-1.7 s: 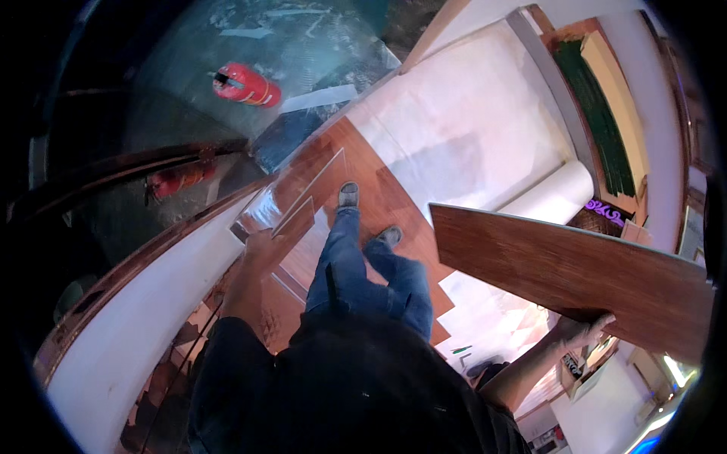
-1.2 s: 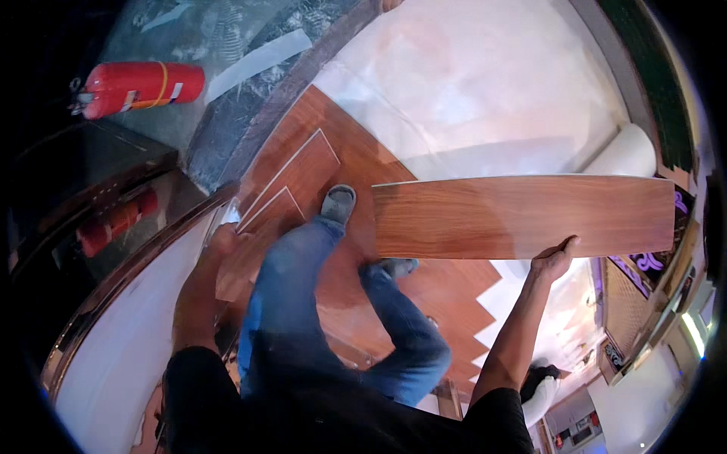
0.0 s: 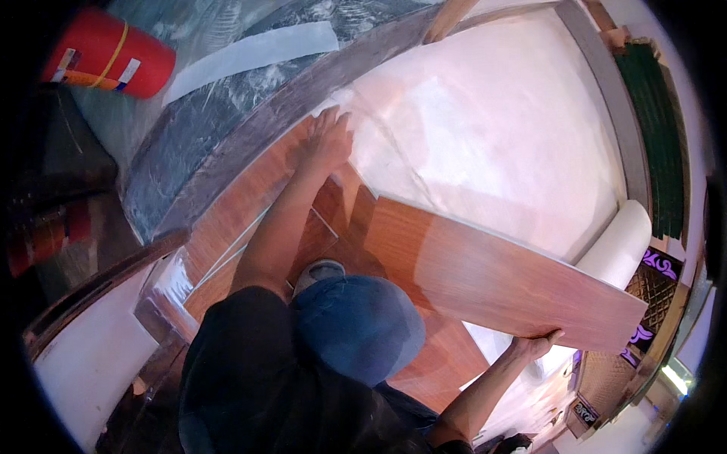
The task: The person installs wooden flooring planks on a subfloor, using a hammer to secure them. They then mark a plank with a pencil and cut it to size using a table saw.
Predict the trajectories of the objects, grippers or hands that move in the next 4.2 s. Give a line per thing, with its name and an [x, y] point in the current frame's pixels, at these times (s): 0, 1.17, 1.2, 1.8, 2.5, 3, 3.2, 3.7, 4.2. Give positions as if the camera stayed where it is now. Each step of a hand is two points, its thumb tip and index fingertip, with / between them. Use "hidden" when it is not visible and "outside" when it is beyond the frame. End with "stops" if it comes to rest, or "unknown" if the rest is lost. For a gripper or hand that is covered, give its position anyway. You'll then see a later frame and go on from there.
long wooden flooring plank: [505, 278] [418, 201] [413, 195] [406, 190] [409, 192] [408, 194] [409, 193] [427, 212] [431, 219]
left hand: [353, 136]/[348, 117] [379, 180]/[387, 170] [377, 174]/[383, 167] [362, 160]/[352, 171] [361, 162]/[343, 176] [361, 160]/[344, 175] [360, 162]/[345, 170] [425, 174]/[432, 156] [408, 156]/[421, 138]
right hand: [565, 329]/[560, 313] [498, 258]/[500, 268] [494, 254]/[497, 265] [476, 222]/[480, 235] [476, 224]/[481, 235] [474, 226]/[479, 236] [473, 225]/[477, 234] [471, 234]/[479, 230] [493, 287]/[498, 280]

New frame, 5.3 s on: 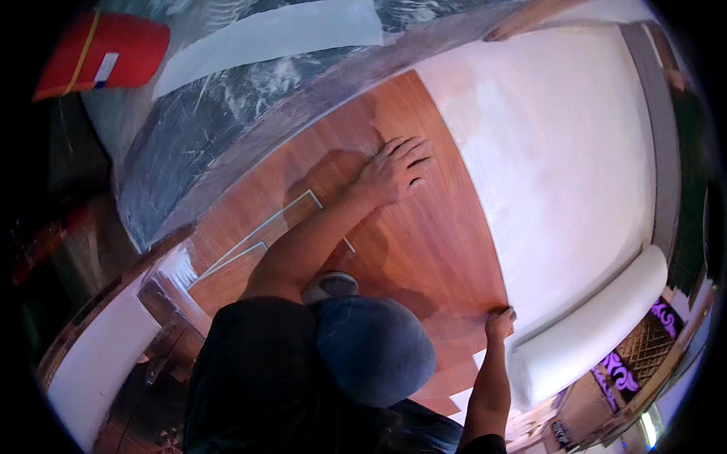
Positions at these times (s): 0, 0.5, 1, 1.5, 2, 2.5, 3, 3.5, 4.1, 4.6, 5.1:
long wooden flooring plank: [445, 216] [435, 205] [435, 209] [426, 212] stops
medium wooden flooring plank: [282, 227] [282, 227] [282, 227] [282, 227] [282, 227] [289, 240] [368, 242] [509, 192] [484, 160] [484, 160] [477, 164]
left hand: [421, 182]/[432, 162] [378, 170]/[385, 155] [381, 170]/[386, 157] [373, 166]/[380, 153] [248, 268]/[225, 246] [240, 265]/[241, 269] [375, 246]/[374, 241] [426, 135]/[422, 110] [423, 120]/[431, 103] stops
right hand: [498, 313]/[512, 304] [469, 219]/[490, 212] [471, 207]/[483, 217] [457, 213]/[477, 200] [422, 307]/[426, 297] [359, 262]/[363, 242] [389, 251]/[411, 236] [557, 227]/[560, 229] [534, 179]/[535, 180] stops

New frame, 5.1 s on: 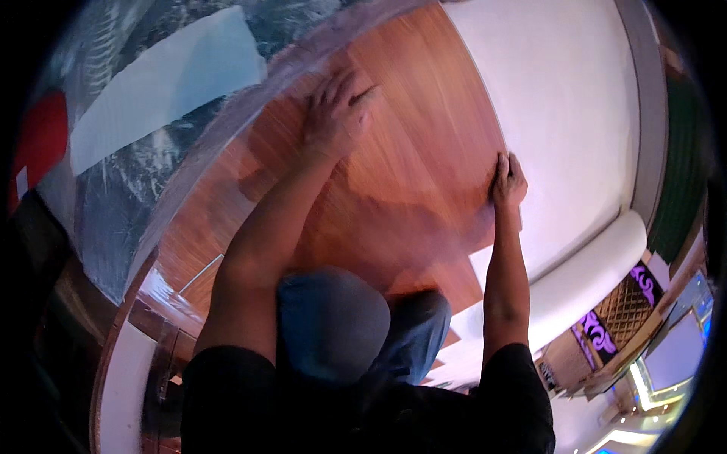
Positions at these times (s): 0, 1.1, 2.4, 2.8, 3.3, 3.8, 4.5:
medium wooden flooring plank: [437, 131] [432, 117] [451, 139] stops
short wooden flooring plank: [201, 289] [201, 289] [232, 284] [228, 272] [246, 220] [226, 256] [226, 256]
left hand: [363, 109]/[376, 88] [370, 109]/[381, 91] [212, 280]/[203, 277] [220, 259]/[219, 257] [235, 196]/[232, 186] [218, 255]/[211, 240] [307, 277]/[305, 262]
right hand: [502, 155]/[507, 154] [451, 77]/[469, 74] [363, 241]/[377, 222] [335, 278]/[344, 255] [427, 339]/[431, 328] [419, 328]/[426, 316] [404, 289]/[404, 276]

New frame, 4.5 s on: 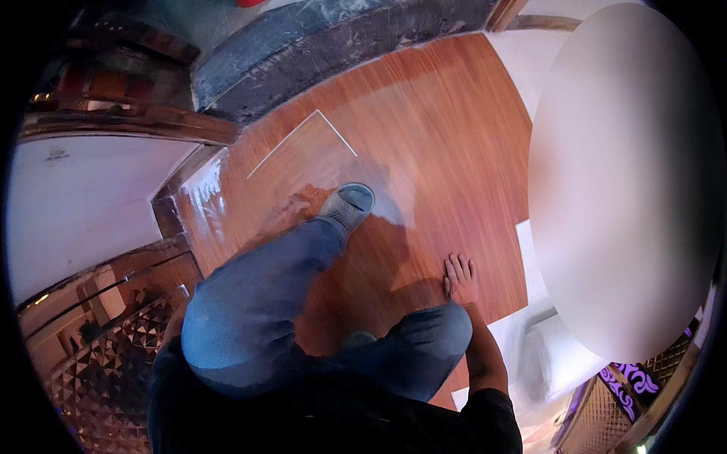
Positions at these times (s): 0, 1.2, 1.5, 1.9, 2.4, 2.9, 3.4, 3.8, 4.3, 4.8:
left hand: [360, 205]/[363, 192] [321, 216]/[325, 205] [311, 218]/[315, 207] [304, 186]/[305, 182] [314, 150]/[309, 151] [308, 157]/[303, 159] [320, 140]/[315, 137] [331, 127]/[325, 121] [482, 77]/[478, 67] [475, 362]/[480, 359]
right hand: [443, 276]/[446, 257] [458, 330]/[463, 313] [437, 267]/[442, 247] [444, 265]/[444, 248] [454, 259]/[471, 255] [448, 271]/[468, 266] [438, 237]/[445, 236] [471, 307]/[470, 304] [371, 389]/[376, 395] [370, 391]/[378, 394]

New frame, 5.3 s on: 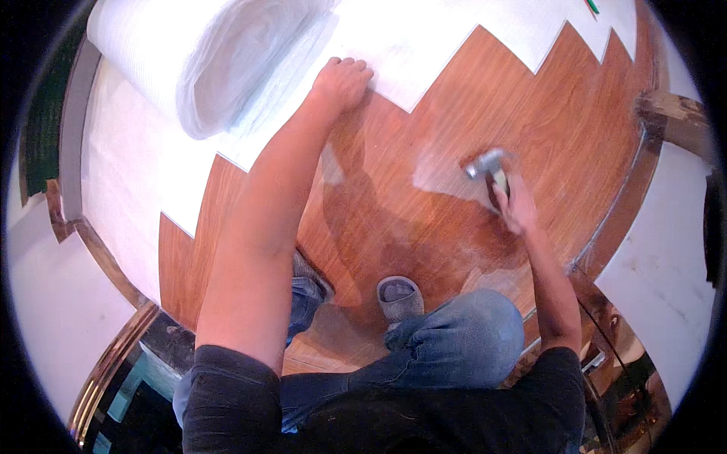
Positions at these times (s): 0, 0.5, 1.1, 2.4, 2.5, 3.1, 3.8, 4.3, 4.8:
claw hammer: [493, 175] [420, 82] [418, 87] [431, 80] [441, 92] [437, 207] hidden hidden hidden
left hand: [358, 82]/[360, 79] [361, 81]/[364, 79] [364, 81]/[368, 78] [369, 88]/[370, 82] [366, 90]/[369, 84] [214, 376]/[205, 363] [290, 356]/[282, 349] [244, 325]/[233, 326] [217, 313]/[208, 315]
right hand: [496, 185]/[501, 171] [425, 90]/[429, 77] [425, 91]/[430, 76] [441, 96]/[446, 83] [444, 105]/[449, 92] [454, 173]/[460, 152] [389, 155]/[397, 135] [320, 159]/[331, 138] [164, 235]/[157, 223]

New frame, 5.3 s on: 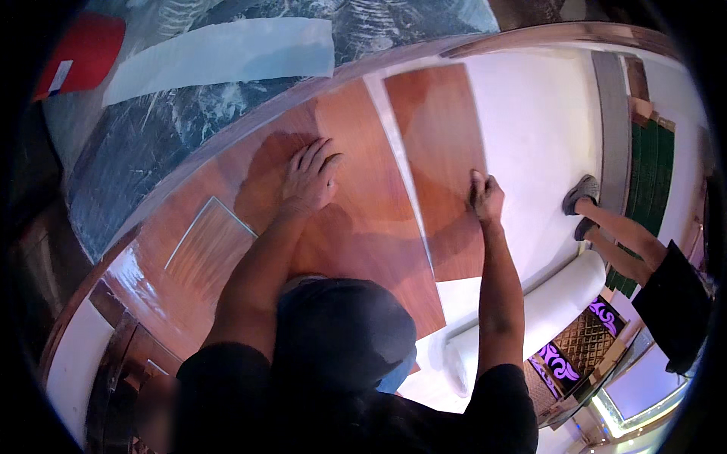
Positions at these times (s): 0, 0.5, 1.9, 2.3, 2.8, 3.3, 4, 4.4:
long wooden flooring plank: [381, 204] [384, 204] [445, 222] [445, 222] [445, 222] [445, 222] [445, 218] [452, 217]
medium wooden flooring plank: [445, 170] [490, 206] stops
left hand: [331, 177]/[340, 154] [335, 180]/[342, 157] [353, 230]/[345, 221] [352, 232]/[345, 229] [344, 225]/[343, 223] [325, 207]/[335, 200] [321, 236]/[336, 215] [331, 247]/[347, 229]
right hand: [477, 171]/[481, 186] [408, 209]/[421, 216] [379, 296]/[390, 297] [380, 299]/[388, 302] [375, 302]/[386, 296] [351, 288]/[368, 281] [444, 264]/[451, 266] [469, 276]/[468, 288]

